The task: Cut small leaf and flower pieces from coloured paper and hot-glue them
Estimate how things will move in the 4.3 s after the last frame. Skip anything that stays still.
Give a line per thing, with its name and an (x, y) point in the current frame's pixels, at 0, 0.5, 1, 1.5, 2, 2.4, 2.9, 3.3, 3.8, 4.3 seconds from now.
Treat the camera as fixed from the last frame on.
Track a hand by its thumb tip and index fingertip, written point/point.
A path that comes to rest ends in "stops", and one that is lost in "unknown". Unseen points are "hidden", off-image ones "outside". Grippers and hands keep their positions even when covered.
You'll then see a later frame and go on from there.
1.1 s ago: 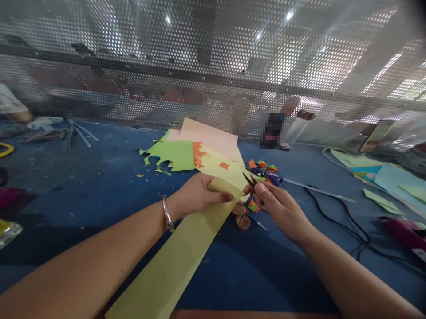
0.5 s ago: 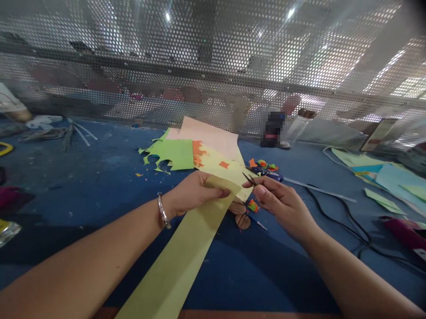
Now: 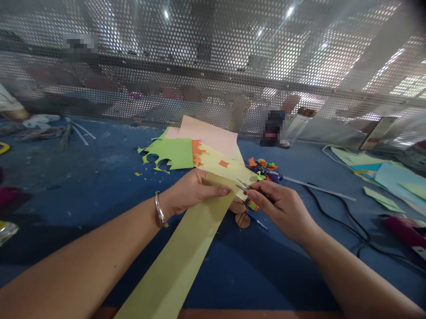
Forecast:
long yellow paper strip: (184, 248) (184, 247) (184, 249) (184, 250) (186, 249) (190, 247) (190, 250) (191, 251) (199, 251) (198, 254)
small metal snips: (248, 188) (247, 190) (247, 191) (247, 191) (245, 192) (243, 193) (243, 193) (242, 193) stops
left hand: (234, 193)/(237, 189) (236, 195)/(237, 192) (236, 195)/(235, 195) (237, 197)/(238, 197) (240, 200)/(240, 201) (240, 201)/(240, 202) (243, 204)/(241, 202) (242, 205)/(241, 205) (244, 206)/(243, 207) (243, 209)/(244, 210)
right hand: (248, 192)/(247, 199) (247, 194)/(246, 203) (249, 194)/(250, 206) (249, 194)/(252, 208) (247, 195)/(254, 210) (247, 196)/(252, 210) (245, 196)/(256, 211) (244, 197)/(255, 211) stops

